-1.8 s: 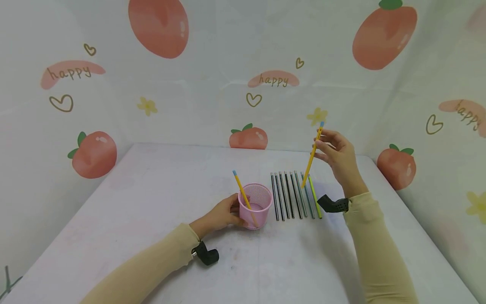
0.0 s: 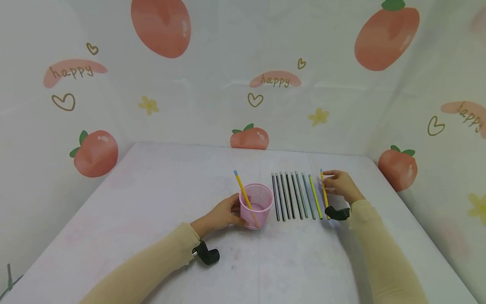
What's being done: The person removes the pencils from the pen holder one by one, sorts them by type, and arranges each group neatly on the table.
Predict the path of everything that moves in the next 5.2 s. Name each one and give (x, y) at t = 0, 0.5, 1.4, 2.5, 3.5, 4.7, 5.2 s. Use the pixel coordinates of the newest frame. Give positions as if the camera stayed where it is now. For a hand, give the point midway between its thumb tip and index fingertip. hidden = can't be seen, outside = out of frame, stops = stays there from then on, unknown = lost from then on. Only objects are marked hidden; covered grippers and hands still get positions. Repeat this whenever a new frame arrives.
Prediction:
right hand: (322, 178) (320, 183) (318, 185) (320, 183) (294, 157) (249, 175) (243, 180)

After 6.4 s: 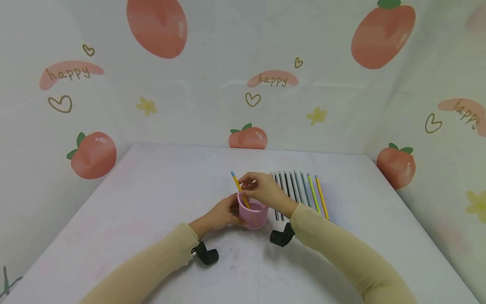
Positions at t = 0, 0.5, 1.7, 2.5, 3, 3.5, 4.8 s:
yellow pencil with blue eraser: (245, 198) (246, 196) (281, 157) (309, 159) (318, 168) (326, 177) (331, 197)
right hand: (237, 191) (240, 187) (283, 145) (310, 141) (319, 151) (326, 159) (326, 186)

